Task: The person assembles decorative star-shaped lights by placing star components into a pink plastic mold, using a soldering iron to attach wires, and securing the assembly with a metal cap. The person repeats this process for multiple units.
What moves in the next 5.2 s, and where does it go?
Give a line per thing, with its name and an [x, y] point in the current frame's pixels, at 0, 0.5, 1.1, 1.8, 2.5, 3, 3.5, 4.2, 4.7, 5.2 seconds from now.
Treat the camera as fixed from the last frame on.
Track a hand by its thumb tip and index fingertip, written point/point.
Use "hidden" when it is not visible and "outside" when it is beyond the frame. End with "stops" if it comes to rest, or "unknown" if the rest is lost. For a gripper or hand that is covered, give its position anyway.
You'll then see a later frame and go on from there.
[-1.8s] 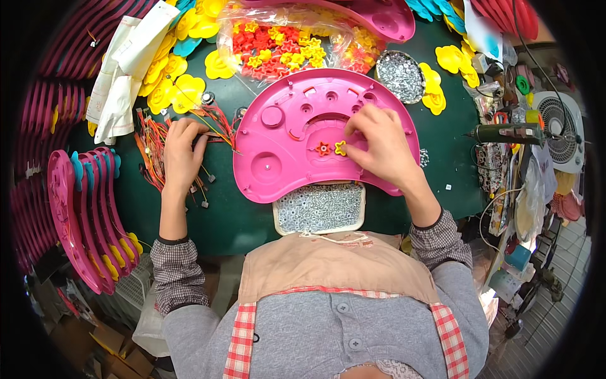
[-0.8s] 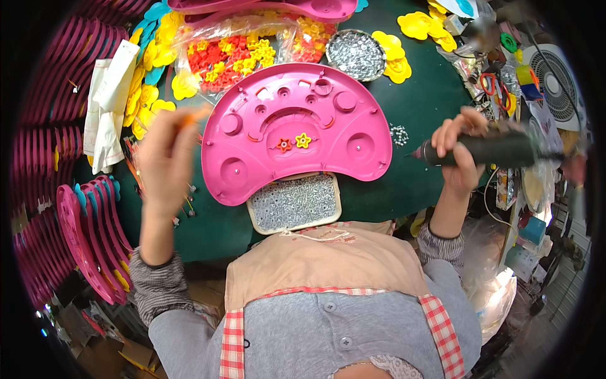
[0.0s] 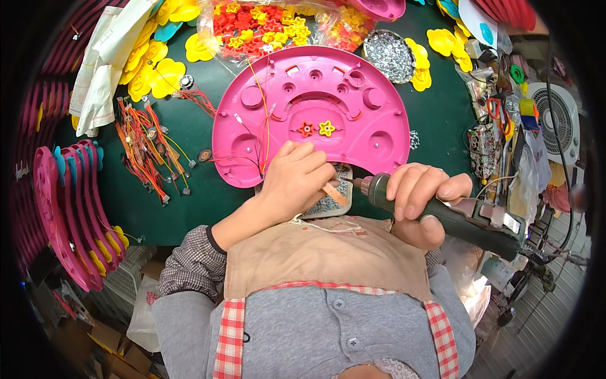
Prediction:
dark green electric screwdriver: [445, 213] [442, 219] [447, 203] [430, 157] [413, 208] [446, 222] [446, 201] [406, 134] [426, 218] [430, 222]
orange circuit board with wires: [332, 192] [328, 199] [265, 97] [324, 128] [318, 126] [318, 126] [318, 126] [312, 129] stops
left hand: [331, 186]/[328, 178] [330, 190]/[324, 183] [255, 108]/[262, 79] [321, 136]/[320, 125] [317, 187]/[321, 175] [323, 186]/[325, 180] [326, 167]/[333, 144] [297, 135]/[294, 125] [317, 189]/[318, 179] [312, 190]/[315, 184]
right hand: [416, 227]/[446, 190] [405, 225]/[437, 188] [424, 206]/[450, 168] [388, 144]/[417, 119] [357, 205]/[374, 177] [418, 235]/[450, 199] [411, 195]/[441, 157] [356, 121]/[378, 95] [380, 224]/[405, 190] [391, 231]/[420, 196]

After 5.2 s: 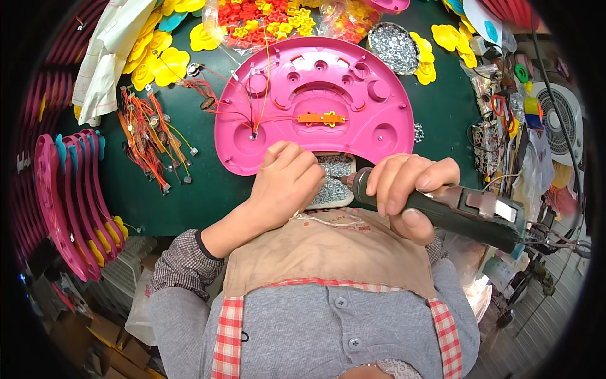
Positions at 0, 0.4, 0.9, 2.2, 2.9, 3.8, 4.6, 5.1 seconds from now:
dark green electric screwdriver: [437, 208] [438, 206] [431, 189] [448, 159] [448, 162] [500, 135] [502, 156] [474, 119]
left hand: [315, 181]/[318, 175] [319, 186]/[309, 183] [322, 173]/[318, 159] [210, 105]/[215, 94] [356, 79]/[363, 69] [299, 50]/[311, 10] [375, 112]/[383, 93] [386, 56]/[384, 49]
right hand: [396, 220]/[426, 183] [399, 225]/[429, 183] [387, 202]/[415, 157] [414, 145]/[435, 119] [407, 148]/[432, 126] [487, 116]/[510, 94] [491, 146]/[514, 118] [440, 92]/[463, 77]

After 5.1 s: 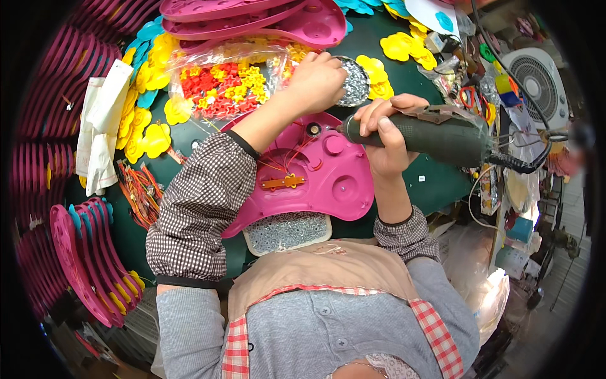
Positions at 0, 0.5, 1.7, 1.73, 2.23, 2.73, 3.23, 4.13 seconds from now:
dark green electric screwdriver: [419, 134] [398, 117] [436, 158] [436, 159] [399, 142] [371, 117] [447, 132] [447, 107]
left hand: [339, 88]/[335, 82] [314, 135]/[317, 129] [326, 150]/[315, 140] [326, 150]/[315, 141] [313, 155]/[300, 129] [311, 150]/[299, 130] [229, 131]/[227, 116] [251, 171]/[245, 157]
right hand: [377, 119]/[397, 95] [358, 108]/[370, 86] [434, 152]/[451, 110] [435, 151]/[452, 109] [371, 125]/[394, 94] [347, 106]/[360, 80] [431, 109]/[442, 86] [307, 136]/[297, 126]

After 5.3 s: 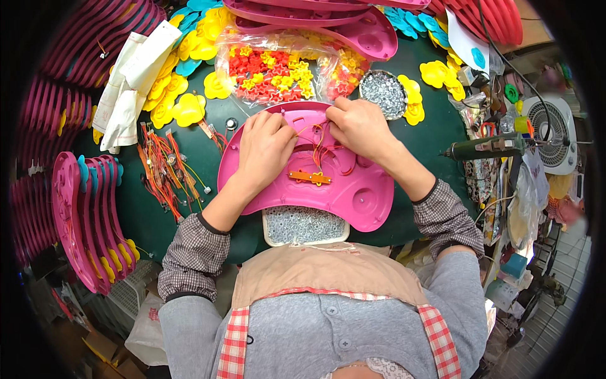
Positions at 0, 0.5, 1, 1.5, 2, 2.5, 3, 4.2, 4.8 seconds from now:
pink plastic toy panel: [308, 160] [305, 161] [304, 160] [306, 160] [306, 160] [306, 161] [304, 161] [60, 217] [63, 230]
orange circuit board with wires: [310, 177] [311, 178] [313, 177] [312, 178] [312, 178] [312, 178] [312, 178] [56, 221] [62, 234]
cream rectangular tray of screws: [305, 225] [305, 225] [305, 225] [305, 225] [305, 225] [305, 225] [305, 225] [266, 215] [275, 211]
left hand: [294, 138]/[291, 134] [292, 141]/[290, 137] [291, 147]/[292, 139] [293, 146]/[291, 140] [306, 142]/[312, 134] [279, 202]/[273, 179] [266, 214]/[266, 195] [84, 261]/[75, 263] [83, 232]/[65, 228]
right hand: [334, 123]/[334, 116] [326, 136]/[326, 131] [326, 137]/[322, 131] [331, 127]/[327, 122] [341, 124]/[340, 120] [344, 147]/[340, 140] [384, 153]/[388, 137] [292, 172]/[289, 158] [300, 176]/[297, 169]

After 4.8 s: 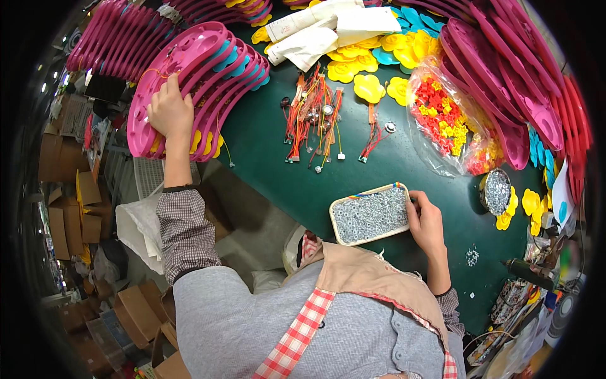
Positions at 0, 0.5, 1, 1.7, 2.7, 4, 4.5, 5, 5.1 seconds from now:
cream rectangular tray of screws: [371, 214] [391, 233] [392, 236] [392, 236] [404, 237] stops
yellow plastic flower: [369, 88] [369, 88] [380, 67] [380, 152] [365, 148] stops
blue plastic flower: hidden hidden hidden [532, 167] [516, 202] [449, 235] stops
left hand: [186, 93]/[174, 74] [341, 106]/[352, 83] [384, 65]/[381, 57] [380, 152]/[380, 148] [387, 249]/[410, 218] [328, 326]/[340, 306] [334, 317]/[334, 309] [308, 239]/[297, 239] [306, 234]/[297, 233]
right hand: [407, 204]/[408, 196] [425, 244]/[426, 242] [520, 181]/[528, 175] [514, 143]/[523, 141] [497, 209]/[512, 196] [358, 273]/[359, 276] [371, 261]/[374, 263] [403, 288]/[402, 290] [408, 286]/[409, 285]

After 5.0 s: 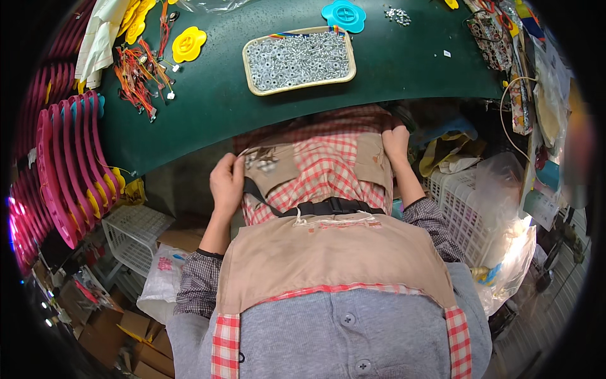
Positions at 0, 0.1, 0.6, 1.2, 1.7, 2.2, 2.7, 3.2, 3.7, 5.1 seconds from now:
left hand: [245, 159]/[240, 169] [240, 157]/[235, 165] [273, 215]/[276, 201] [268, 192]/[265, 183] [279, 190]/[281, 178] [280, 197]/[284, 184] [284, 205]/[293, 190] [290, 205]/[294, 183] [286, 201]/[289, 177] [308, 197]/[305, 173]
right hand: [384, 117]/[386, 121] [387, 111]/[388, 111] [373, 148]/[374, 145] [301, 204]/[298, 183] [293, 200]/[296, 178] [291, 201]/[296, 179] [305, 194]/[306, 180] [310, 193]/[311, 187] [317, 182]/[320, 174] [328, 192]/[324, 175]

